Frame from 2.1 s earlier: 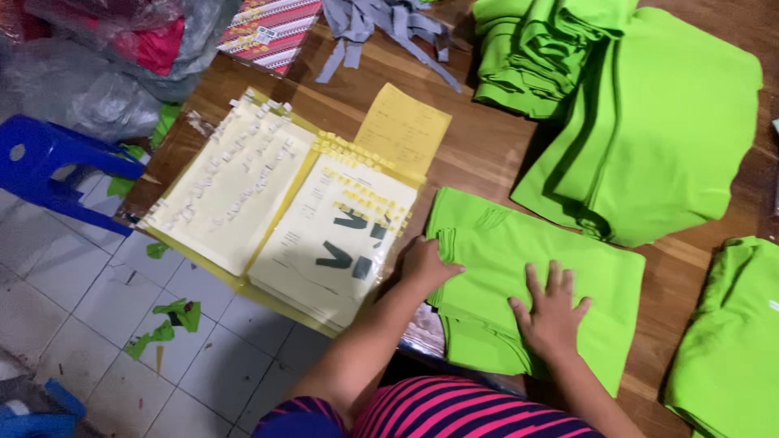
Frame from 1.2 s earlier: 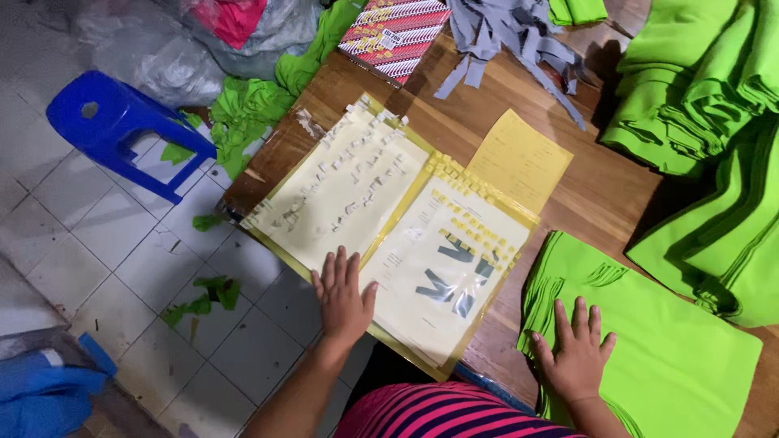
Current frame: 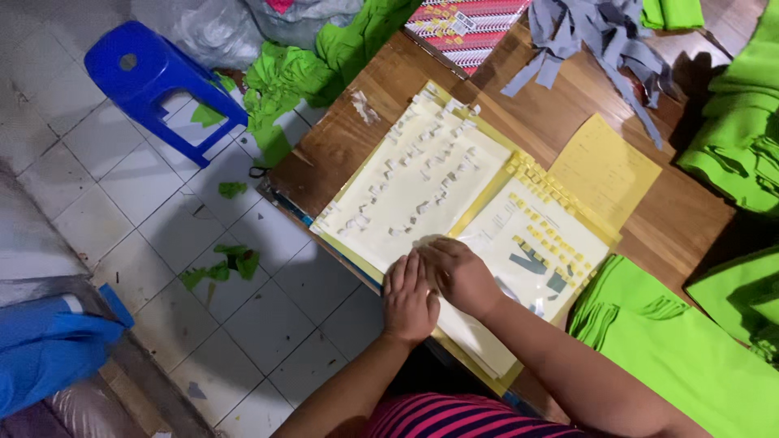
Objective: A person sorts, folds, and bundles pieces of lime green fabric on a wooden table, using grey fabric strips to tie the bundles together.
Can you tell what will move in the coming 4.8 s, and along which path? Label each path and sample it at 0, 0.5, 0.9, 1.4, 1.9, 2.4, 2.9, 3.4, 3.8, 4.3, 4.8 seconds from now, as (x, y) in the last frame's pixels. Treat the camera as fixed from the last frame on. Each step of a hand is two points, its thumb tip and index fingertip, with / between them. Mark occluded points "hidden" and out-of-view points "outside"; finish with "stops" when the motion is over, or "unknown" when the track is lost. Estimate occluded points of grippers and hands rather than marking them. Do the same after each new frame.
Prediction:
small white sticker label: hidden hidden hidden hidden hidden hidden hidden hidden (500, 143) (657, 358) (619, 341)
left hand: (436, 298)/(424, 264) (432, 293)/(426, 263) (434, 292)/(425, 259) (436, 293)/(426, 263) (435, 298)/(427, 264) (422, 298)/(415, 270) (417, 299)/(414, 274) (419, 301)/(414, 274) (419, 302)/(412, 275) (513, 330)/(523, 321) (586, 359)/(578, 354)
right hand: (430, 273)/(420, 256) (425, 265)/(422, 252) (430, 266)/(422, 253) (438, 267)/(426, 259) (437, 273)/(430, 260) (478, 205)/(469, 210) (467, 137)/(482, 150) (484, 135)/(486, 136) (508, 158)/(507, 151) (638, 393)/(668, 366) (605, 373)/(625, 347)

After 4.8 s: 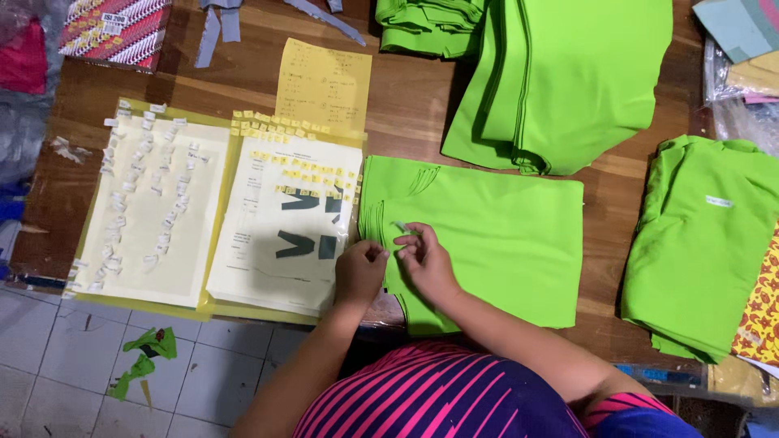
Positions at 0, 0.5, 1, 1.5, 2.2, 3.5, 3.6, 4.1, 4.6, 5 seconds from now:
small white sticker label: (402, 227) (455, 211) (422, 232) (429, 235) hidden hidden hidden (425, 235) stops
small white sticker label: hidden hidden hidden hidden hidden (201, 140) (251, 148) (442, 167) (441, 161) (454, 176)
left hand: (387, 258)/(383, 257) (440, 280)/(416, 216) (434, 286)/(399, 209) (438, 284)/(404, 211) (365, 317)/(376, 281) (358, 326)/(369, 286) (356, 289)/(370, 279) (399, 258)/(395, 232) (409, 261)/(408, 231) (410, 260)/(399, 213)
right hand: (406, 261)/(407, 230) (462, 215)/(463, 212) (426, 235)/(424, 231) (434, 230)/(437, 221) (205, 135)/(206, 134) (205, 145)/(210, 146) (261, 146)/(261, 150) (453, 198)/(455, 174) (453, 184)/(456, 168) (464, 201)/(462, 181)

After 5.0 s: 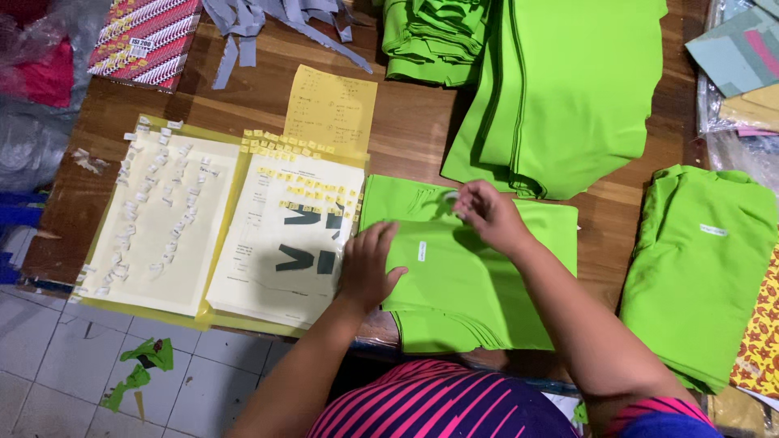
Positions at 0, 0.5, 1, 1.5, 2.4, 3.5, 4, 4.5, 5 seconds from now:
stack of lime green cut fabric pieces: (472, 263) (470, 266) (473, 265) (467, 263) (443, 212) (443, 212) (443, 212) (443, 212) (477, 268)
small white sticker label: (450, 196) (486, 255) (421, 259) (411, 256) hidden hidden hidden (421, 261) (421, 261)
small white sticker label: hidden hidden hidden hidden hidden hidden (194, 136) (432, 172) (438, 174)
left hand: (406, 276)/(396, 230) (402, 297)/(416, 293) (417, 321)/(425, 309) (410, 311)/(411, 282) (378, 302)/(388, 291) unknown
right hand: (460, 221)/(458, 201) (507, 292)/(490, 261) (428, 259)/(428, 258) (424, 252)/(426, 241) (210, 150)/(236, 148) (206, 139)/(230, 143) (201, 139)/(217, 136) (450, 204)/(436, 176) (454, 206)/(449, 174)

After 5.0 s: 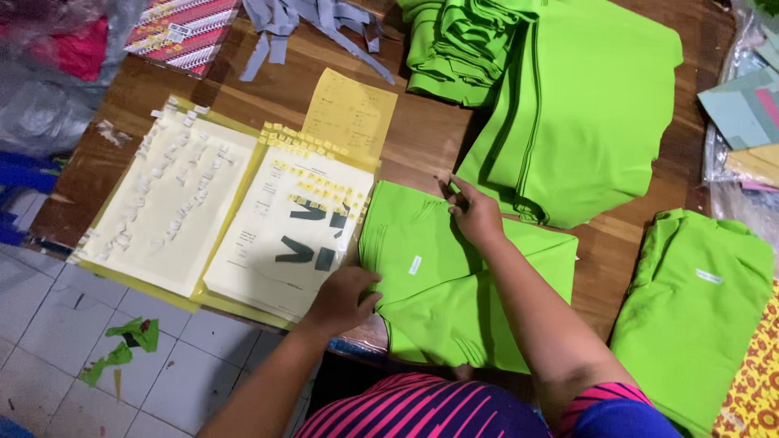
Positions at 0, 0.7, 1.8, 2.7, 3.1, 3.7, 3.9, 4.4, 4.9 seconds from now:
stack of lime green cut fabric pieces: (470, 277) (472, 277) (450, 264) (447, 249) stops
small white sticker label: (443, 183) (460, 255) (429, 251) hidden hidden hidden hidden hidden (425, 250)
small white sticker label: hidden hidden hidden hidden hidden hidden hidden (217, 134) (441, 192)
left hand: (379, 300)/(380, 282) (396, 312)/(409, 303) (381, 327)/(393, 314) (253, 334)/(268, 329) (232, 343)/(245, 338) (210, 345)/(227, 331) (216, 324)/(229, 314) (256, 280)/(260, 266) (405, 239)/(411, 223)
right hand: (454, 216)/(453, 184) (470, 265)/(466, 264) (436, 258)/(442, 237) (423, 219)/(429, 214) (255, 157)/(247, 155) (241, 138)/(244, 142) (234, 137)/(233, 140) (226, 135)/(222, 133) (445, 207)/(445, 193)

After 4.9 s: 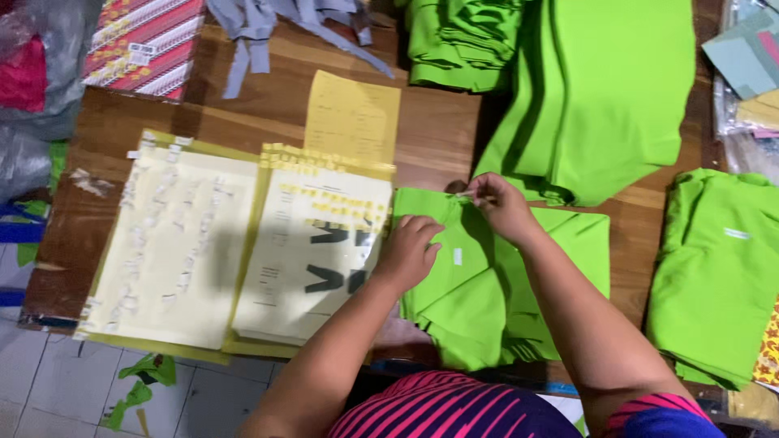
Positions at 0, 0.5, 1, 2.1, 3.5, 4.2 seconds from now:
small white sticker label: (464, 193) (485, 199) (508, 254) (460, 250) hidden (460, 254)
left hand: (437, 251)/(442, 235) (457, 251)/(459, 222) (461, 266)/(459, 236) (455, 277)/(461, 244) (394, 245)/(387, 249) (431, 296)/(436, 248)
right hand: (470, 208)/(468, 194) (481, 222)/(483, 201) (506, 263)/(500, 252) (464, 228)/(461, 222) (213, 183)/(218, 179) (470, 183)/(467, 196)

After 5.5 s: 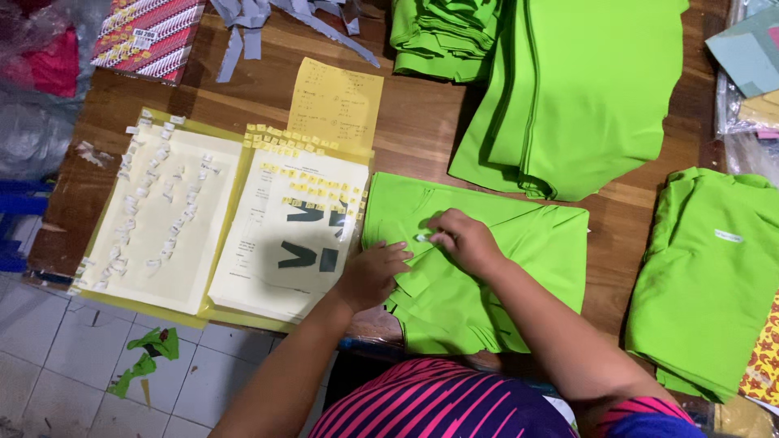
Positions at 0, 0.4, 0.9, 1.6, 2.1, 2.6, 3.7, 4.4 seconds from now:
stack of lime green cut fabric pieces: (477, 265) (476, 264) (478, 262) (478, 262) (478, 263) (479, 263) (478, 238) (478, 238)
left hand: (393, 282)/(409, 277) (391, 289)/(412, 275) (412, 254)/(407, 237) (412, 253)/(403, 245) (418, 283)/(423, 269) (419, 283)/(423, 271) (386, 330)/(398, 295) (383, 315)/(397, 303)
right hand: (430, 240)/(430, 233) (423, 240)/(426, 231) (431, 250)/(438, 233) (429, 235)/(431, 234) (426, 246)/(429, 240) (425, 238)/(430, 234) (282, 185)/(279, 187) (189, 185)/(172, 181)

